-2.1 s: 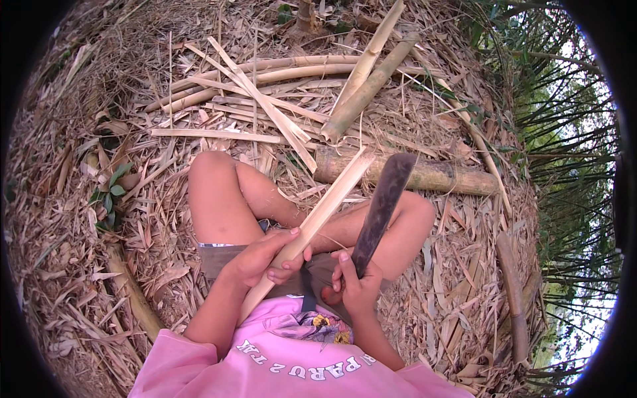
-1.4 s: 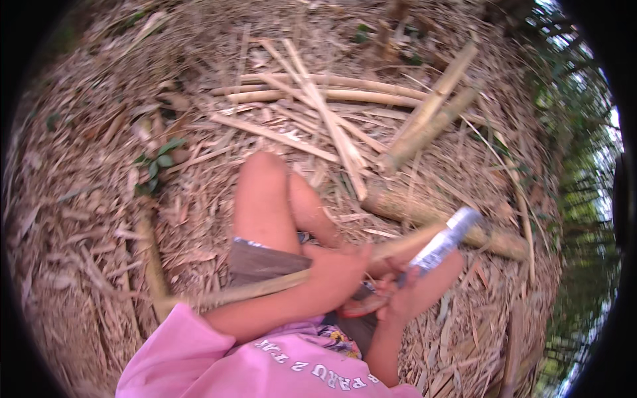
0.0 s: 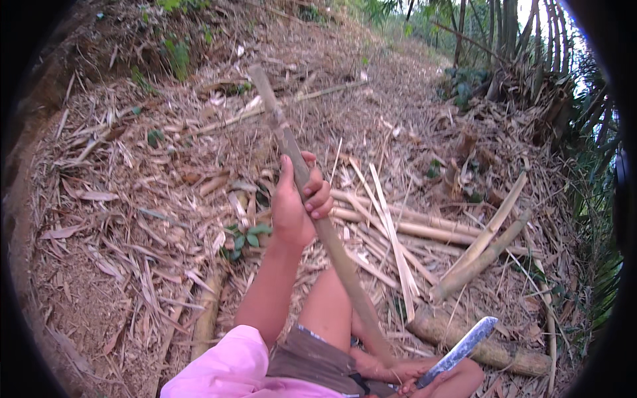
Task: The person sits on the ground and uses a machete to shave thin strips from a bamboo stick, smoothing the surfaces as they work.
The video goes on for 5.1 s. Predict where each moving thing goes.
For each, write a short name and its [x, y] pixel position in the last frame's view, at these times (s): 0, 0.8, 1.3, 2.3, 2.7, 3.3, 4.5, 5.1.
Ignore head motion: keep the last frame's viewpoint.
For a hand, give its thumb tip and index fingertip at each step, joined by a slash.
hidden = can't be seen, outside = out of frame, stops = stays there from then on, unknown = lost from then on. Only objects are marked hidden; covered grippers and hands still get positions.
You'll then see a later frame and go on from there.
dark-bladed machete: [448, 360] [408, 302] [399, 324] [415, 321] [456, 326] [441, 295] [413, 328] [389, 339]
long flat bamboo strip: [323, 227] [405, 313] [395, 335] [396, 334] [406, 287] [445, 202] [422, 308] [451, 318]
left hand: [286, 158]/[315, 160] [392, 311]/[396, 332] [396, 345]/[390, 350] [387, 347]/[383, 358] [404, 288]/[396, 311] [498, 179]/[480, 181] [371, 336]/[363, 356] [392, 363]/[392, 365]
right hand: [441, 373]/[419, 372] [414, 332]/[433, 340] [417, 337]/[435, 344] [427, 340]/[441, 348] [420, 350]/[413, 365] [377, 307]/[390, 324] [412, 364]/[420, 360] [396, 364]/[407, 367]

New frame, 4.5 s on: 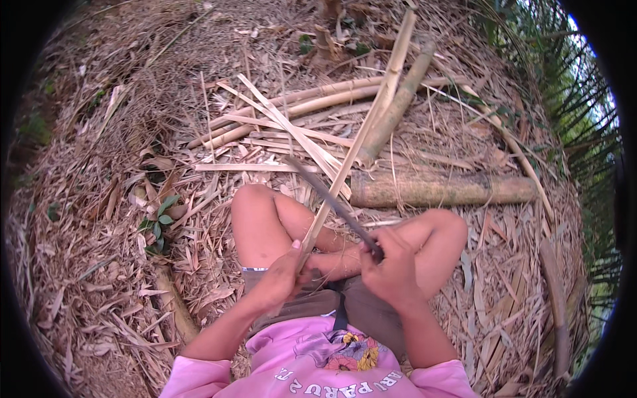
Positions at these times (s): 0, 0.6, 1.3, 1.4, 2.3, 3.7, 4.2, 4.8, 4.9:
dark-bladed machete: [340, 211] [318, 238] [311, 278] [312, 280] [317, 272] [388, 252] [318, 283] [408, 179] [368, 217]
long flat bamboo strip: [338, 184] [376, 180] [381, 177] [381, 177] [377, 172] [378, 179] [386, 175] [370, 186] [363, 186]
left hand: [300, 245]/[312, 267] [337, 265]/[342, 264] [336, 282]/[334, 277] [340, 284]/[336, 276] [341, 253]/[355, 270] [336, 239]/[347, 259] [334, 246]/[346, 289] [328, 254]/[338, 280] [331, 246]/[341, 272]
right hand: [366, 250]/[372, 242] [340, 263]/[363, 257] [329, 294]/[357, 258] [329, 295]/[358, 256] [344, 286]/[366, 254] [393, 256]/[384, 255] [343, 296]/[373, 262] [422, 209]/[433, 217] [391, 236]/[410, 233]

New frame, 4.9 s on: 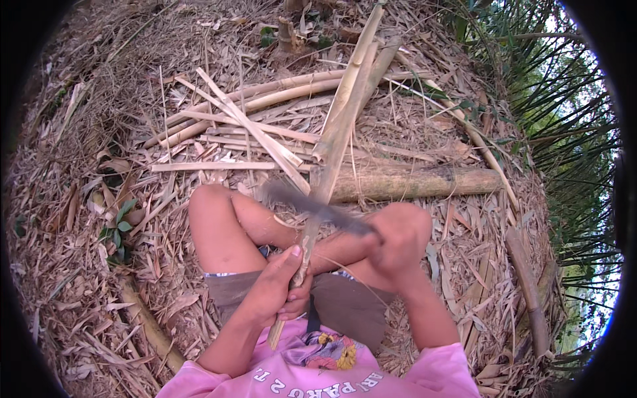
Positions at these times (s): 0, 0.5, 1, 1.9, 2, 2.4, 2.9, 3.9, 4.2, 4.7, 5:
dark-bladed machete: [333, 216] [310, 255] [300, 257] [304, 250] [315, 253] [292, 200] [277, 239] [322, 162] [318, 163] [349, 126] [328, 141]
long flat bamboo strip: [327, 184] [339, 177] [330, 168] [353, 172] [357, 171] [301, 174] [272, 193] [305, 180] [298, 179] [295, 198] [276, 185]
left hand: [297, 248]/[309, 275] [300, 254]/[306, 285] [300, 258]/[314, 288] [312, 247]/[306, 292] [310, 252]/[304, 295] [273, 242]/[282, 261] [257, 253]/[262, 267] [272, 297]/[266, 304] [263, 295]/[260, 302] [250, 309]/[250, 314] [239, 309]/[238, 312]
right hand: [360, 236]/[377, 231] [335, 253]/[360, 237] [322, 274]/[350, 255] [331, 258]/[362, 239] [335, 254]/[365, 233] [315, 211]/[338, 210] [309, 243]/[316, 224] [354, 180]/[362, 179] [355, 174]/[358, 168] [357, 164]/[360, 164] [356, 165]/[360, 167]

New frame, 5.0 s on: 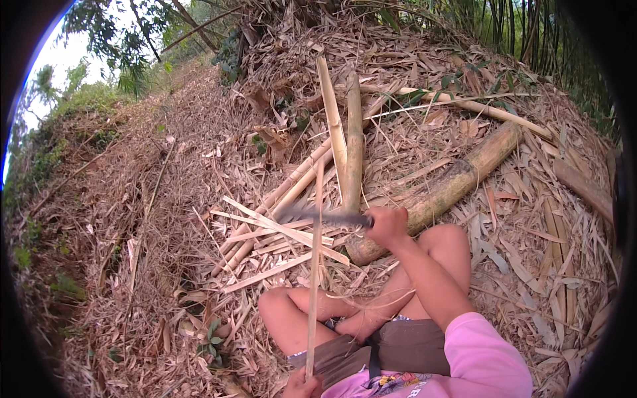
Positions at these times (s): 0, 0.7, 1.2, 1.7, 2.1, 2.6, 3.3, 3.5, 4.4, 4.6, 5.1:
dark-bladed machete: [336, 218] [354, 185] [316, 285] [315, 303] [313, 308] [313, 318] [322, 281] [312, 268] [330, 218] [321, 261] [369, 205]
long flat bamboo strip: [315, 274] [305, 288] [319, 254] [311, 255] [303, 263] [307, 269] [311, 280] [300, 283] [320, 309] [313, 295] [328, 300]
left hand: [320, 378]/[319, 380] [321, 365]/[319, 372] [338, 315]/[335, 318] [337, 318]/[335, 316] [331, 322]/[327, 324] [330, 334]/[326, 340] [337, 345]/[332, 348] [332, 350]/[328, 352] [324, 397]/outside outside outside
right hand: [370, 223]/[375, 222] [371, 219]/[376, 220] [346, 284]/[351, 280] [344, 290]/[349, 285] [345, 291]/[347, 285] [345, 296]/[346, 291] [351, 273]/[353, 271] [344, 276]/[348, 270] [351, 241]/[355, 238] [349, 251]/[352, 247] [367, 222]/[373, 228]

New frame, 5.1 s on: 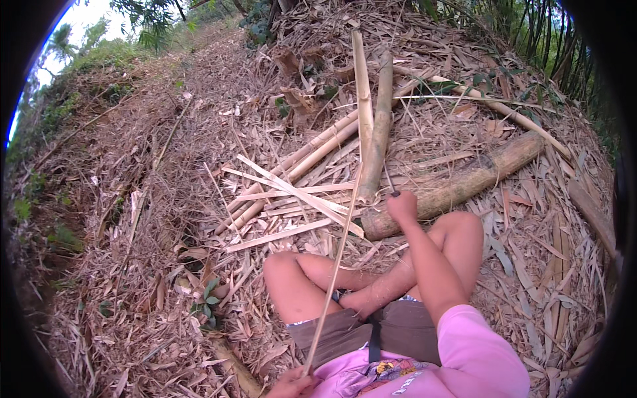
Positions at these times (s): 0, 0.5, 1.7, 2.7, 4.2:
dark-bladed machete: [389, 179] [313, 276] [321, 281] [367, 184] [317, 276]
long flat bamboo strip: [335, 269] [313, 218] [317, 223] [337, 252] [321, 228]
left hand: [310, 376]/[310, 376] [329, 285]/[326, 291] [326, 307]/[323, 305] [320, 362]/[321, 355] [330, 290]/[329, 301]
right hand: [384, 196]/[389, 203] [341, 271]/[349, 265] [341, 271]/[352, 263] [368, 208]/[375, 212] [341, 272]/[352, 265]

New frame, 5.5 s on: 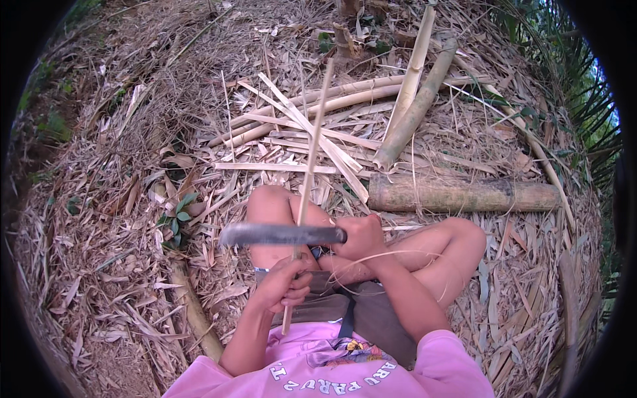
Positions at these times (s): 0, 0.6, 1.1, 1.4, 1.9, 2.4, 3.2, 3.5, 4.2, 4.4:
dark-bladed machete: [297, 235] [307, 225] [374, 146] [374, 171] [382, 145] [361, 157] [392, 163] [318, 197] [305, 229] [334, 190]
long flat bamboo strip: [306, 194] [323, 210] [322, 218] [312, 214] [320, 231] [313, 226] [318, 178] [321, 177] [330, 190] [316, 201]
left hand: [307, 265]/[304, 269] [306, 293]/[301, 299] [282, 316]/[276, 321] [275, 318]/[270, 321] [271, 329]/[267, 333] [266, 330]/[264, 334] [297, 250]/[308, 258] [304, 240]/[316, 243] [315, 240]/[313, 248] [304, 254]/[304, 260]
right hand: [331, 234]/[345, 232] [348, 214]/[356, 213] [376, 184]/[381, 185] [375, 186]/[381, 188] [390, 175]/[394, 182] [380, 182]/[385, 181] [385, 183]/[387, 192] [345, 215]/[355, 217] [328, 229]/[348, 229] [349, 212]/[361, 214]

